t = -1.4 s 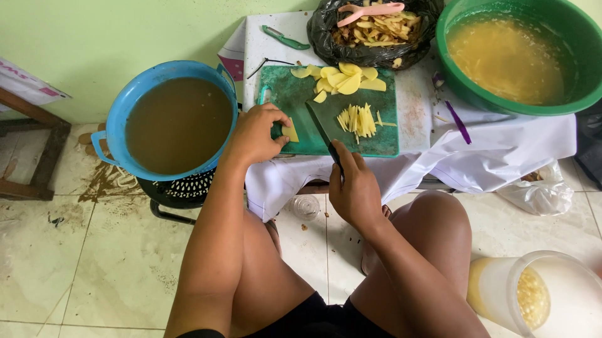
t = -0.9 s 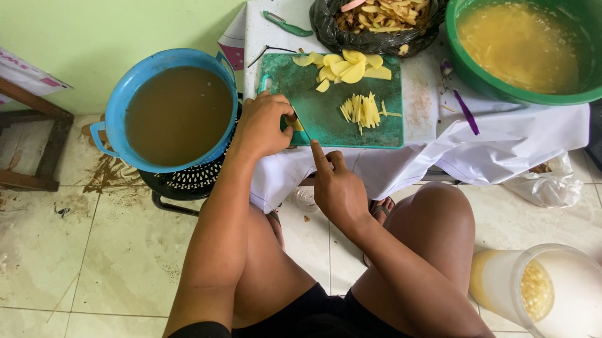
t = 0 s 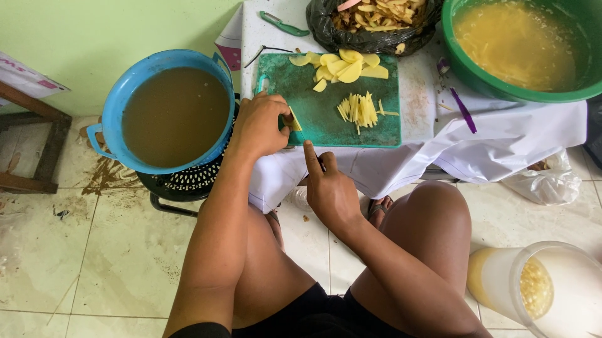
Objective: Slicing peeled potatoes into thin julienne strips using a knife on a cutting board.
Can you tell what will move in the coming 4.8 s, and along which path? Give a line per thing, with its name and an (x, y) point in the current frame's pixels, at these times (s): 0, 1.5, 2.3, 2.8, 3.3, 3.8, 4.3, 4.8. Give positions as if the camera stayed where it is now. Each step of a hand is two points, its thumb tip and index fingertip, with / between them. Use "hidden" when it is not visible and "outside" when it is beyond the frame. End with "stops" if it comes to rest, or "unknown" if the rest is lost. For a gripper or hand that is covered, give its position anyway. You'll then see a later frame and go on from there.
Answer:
left hand: (286, 130)/(291, 117) (285, 129)/(291, 120) (284, 127)/(288, 127) (283, 126)/(289, 122) (282, 126)/(286, 127) stops

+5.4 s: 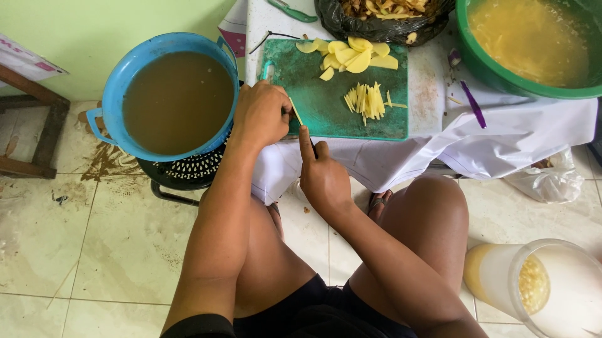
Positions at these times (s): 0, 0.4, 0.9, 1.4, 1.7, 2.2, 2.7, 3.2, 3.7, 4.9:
black-handled kitchen knife: (302, 127) (312, 119) (302, 127) (308, 119) (301, 124) (298, 124) (308, 120) (308, 123) (358, 120) (405, 92)
left hand: (285, 113)/(290, 116) (285, 115)/(291, 118) (283, 113)/(290, 117) (283, 114)/(290, 119) (282, 115)/(286, 118) (282, 114)/(283, 121) (272, 102)/(278, 103) (273, 97)/(277, 96) (337, 122)/(346, 109) (351, 77)/(347, 65)
right hand: (311, 162)/(304, 129) (320, 155)/(316, 121) (311, 164)/(303, 129) (316, 154)/(311, 122) (311, 160)/(303, 127) (309, 160)/(301, 126) (318, 155)/(310, 123) (318, 158)/(310, 126) (367, 145)/(359, 122) (406, 126)/(415, 96)

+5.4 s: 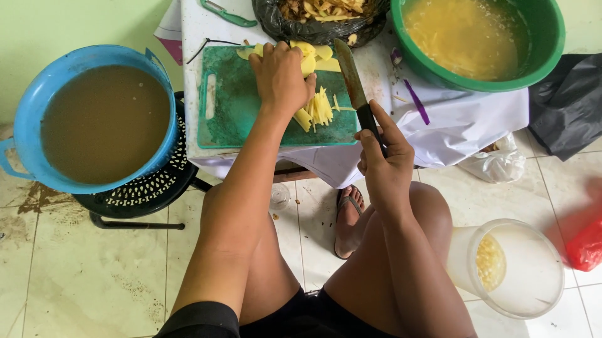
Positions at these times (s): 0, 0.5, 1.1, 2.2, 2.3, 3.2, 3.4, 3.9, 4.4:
black-handled kitchen knife: (360, 100) (357, 99) (351, 102) (350, 104) (334, 114) (272, 142) (271, 143) (273, 138) (264, 138)
half-round potato slice: hidden hidden hidden (271, 73) (250, 67) (242, 126) (245, 133) (240, 122) (248, 126)
left hand: (314, 74)/(298, 63) (302, 76)/(302, 64) (299, 81)/(306, 62) (275, 65)/(271, 65) (251, 72)/(254, 55) (230, 121)/(228, 109) (236, 134)/(232, 124) (231, 119)/(233, 116) (242, 132)/(240, 122)
right hand: (365, 133)/(373, 101) (364, 133)/(370, 101) (357, 132)/(363, 102) (358, 134)/(363, 104) (346, 141)/(346, 113) (286, 165)/(280, 139) (284, 169)/(279, 141) (283, 168)/(279, 138) (276, 173)/(270, 141)

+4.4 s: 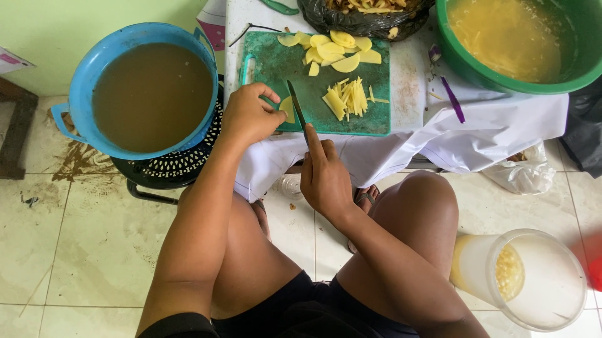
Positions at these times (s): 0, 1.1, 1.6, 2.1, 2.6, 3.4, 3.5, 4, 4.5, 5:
left hand: (282, 115)/(279, 105) (285, 120)/(286, 117) (282, 119)/(286, 119) stops

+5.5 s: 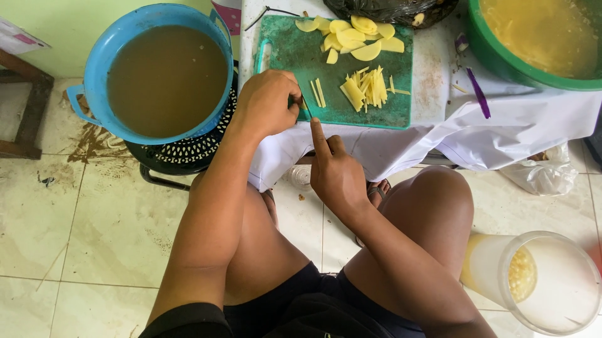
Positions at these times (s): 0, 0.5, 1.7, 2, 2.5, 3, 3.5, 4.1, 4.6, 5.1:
black-handled kitchen knife: (311, 116) (309, 110) (308, 116) (330, 107) (307, 119) (306, 119) (306, 118) (313, 105) (305, 115) (304, 116)
left hand: (293, 105)/(297, 108) (292, 103)/(295, 108) (291, 103)/(293, 108) (291, 104)/(293, 109) (290, 105)/(294, 108) (290, 106)/(292, 110) (290, 105)/(291, 113) (288, 104)/(292, 111) (287, 104)/(291, 108) (287, 104)/(285, 112)
right hand: (322, 157)/(313, 120) (319, 148)/(311, 112) (318, 156)/(311, 117) (337, 146)/(333, 110) (316, 158)/(310, 120) (314, 160)/(308, 122) (313, 159)/(309, 121) (318, 145)/(317, 109) (312, 155)/(308, 117) (311, 156)/(307, 118)

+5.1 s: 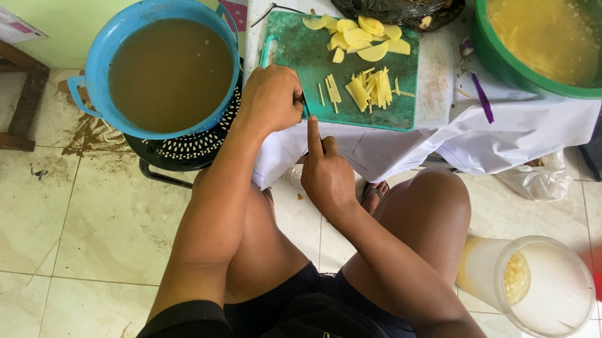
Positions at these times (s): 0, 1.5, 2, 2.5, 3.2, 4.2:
black-handled kitchen knife: (309, 115) (353, 115) (351, 115) (400, 96) (428, 94) (379, 97)
rounded potato slice: hidden hidden hidden hidden (378, 50) (307, 62)
left hand: (293, 103)/(291, 110) (301, 100)/(310, 94) (298, 88)/(306, 73) (337, 86)/(344, 71) (384, 57)/(371, 49) (311, 61)/(308, 62)
right hand: (315, 156)/(313, 117) (376, 153)/(362, 126) (365, 150)/(356, 121) (407, 130)/(410, 100) (436, 130)/(443, 95) (392, 130)/(394, 98)

